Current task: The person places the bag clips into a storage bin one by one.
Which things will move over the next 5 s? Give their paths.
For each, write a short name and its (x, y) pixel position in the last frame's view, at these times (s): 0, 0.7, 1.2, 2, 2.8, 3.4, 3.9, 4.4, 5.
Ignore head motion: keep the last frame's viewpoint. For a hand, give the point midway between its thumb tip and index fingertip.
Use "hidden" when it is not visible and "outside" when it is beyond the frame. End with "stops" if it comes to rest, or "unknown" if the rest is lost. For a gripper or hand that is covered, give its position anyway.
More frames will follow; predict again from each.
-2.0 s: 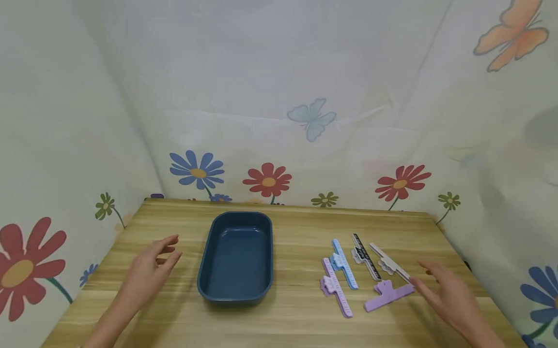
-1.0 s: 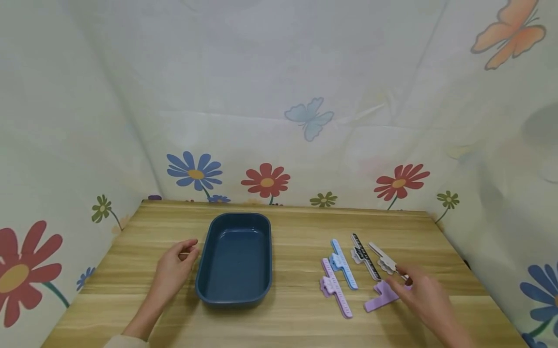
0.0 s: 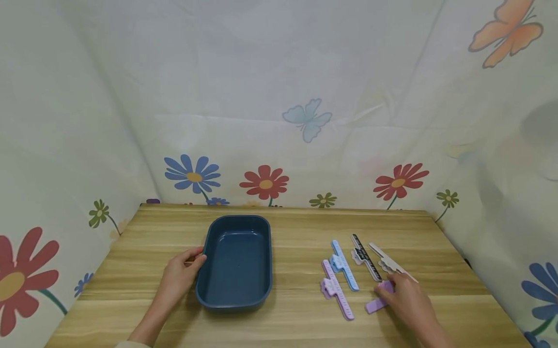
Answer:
plain purple bag clip: (384, 298) (383, 297) (386, 294) (397, 268) (419, 248) (410, 243) (402, 239) (389, 234) (372, 230)
right hand: (373, 279) (371, 283) (377, 279) (391, 253) (412, 232) (402, 228) (393, 225) (381, 219) (364, 215)

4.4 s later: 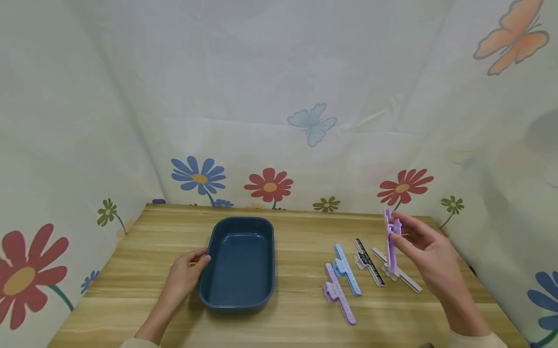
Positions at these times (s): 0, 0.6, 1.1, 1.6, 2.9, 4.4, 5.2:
plain purple bag clip: (391, 238) (375, 233) (356, 230) (331, 226) (268, 227) (230, 242) (228, 258)
right hand: (384, 223) (367, 219) (349, 217) (324, 214) (262, 214) (223, 231) (218, 249)

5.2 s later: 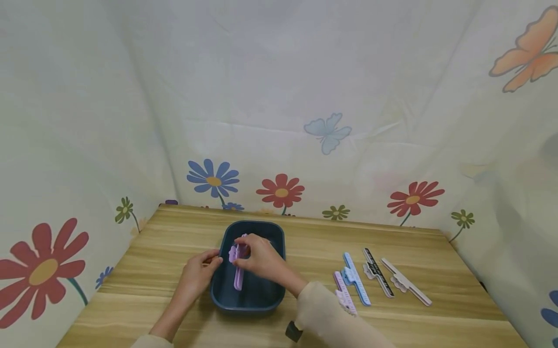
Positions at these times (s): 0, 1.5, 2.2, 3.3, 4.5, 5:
plain purple bag clip: (239, 260) (240, 274) stops
right hand: (230, 250) (228, 242) (228, 208) (247, 197) (311, 196) (331, 200)

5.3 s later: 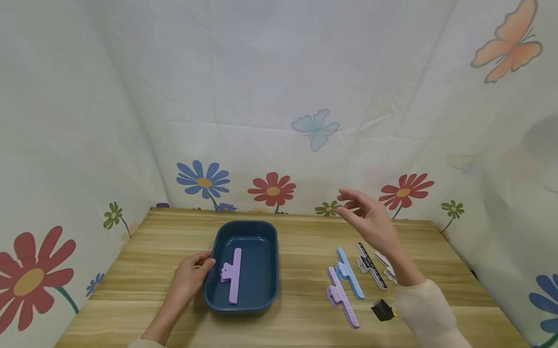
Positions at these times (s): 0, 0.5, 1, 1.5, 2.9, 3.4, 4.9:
right hand: (331, 200) (344, 206) (342, 213) (339, 229) (327, 275) (326, 282) (324, 291)

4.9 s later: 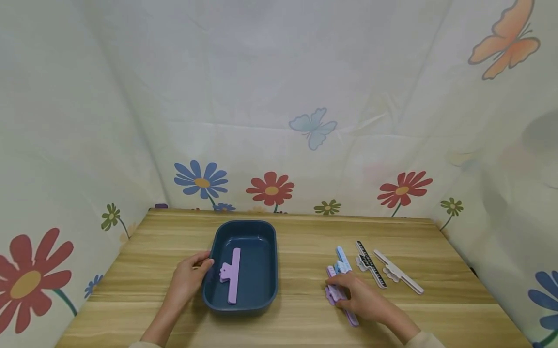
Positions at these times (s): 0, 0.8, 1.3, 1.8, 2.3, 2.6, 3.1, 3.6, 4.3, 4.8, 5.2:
purple bag clip with white print: (340, 295) (340, 294) (339, 293) (340, 283) (343, 273) (345, 265) (346, 247) (352, 232) (354, 215) (352, 215) (336, 216)
right hand: (323, 290) (324, 288) (325, 281) (329, 269) (332, 258) (334, 252) (337, 236) (343, 218) (346, 201) (344, 202) (329, 204)

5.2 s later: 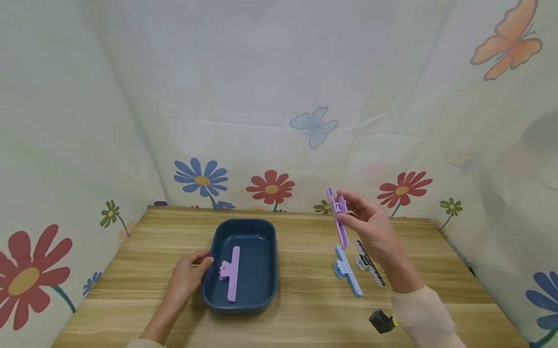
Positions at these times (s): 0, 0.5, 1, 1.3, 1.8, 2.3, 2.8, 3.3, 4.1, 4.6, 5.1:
purple bag clip with white print: (337, 216) (316, 218) (296, 219) (284, 221) (268, 224) (256, 226) (252, 225) (249, 231) (245, 249) (246, 259) (249, 266)
right hand: (330, 204) (309, 207) (288, 208) (276, 209) (259, 212) (248, 213) (245, 213) (242, 218) (237, 237) (237, 246) (238, 254)

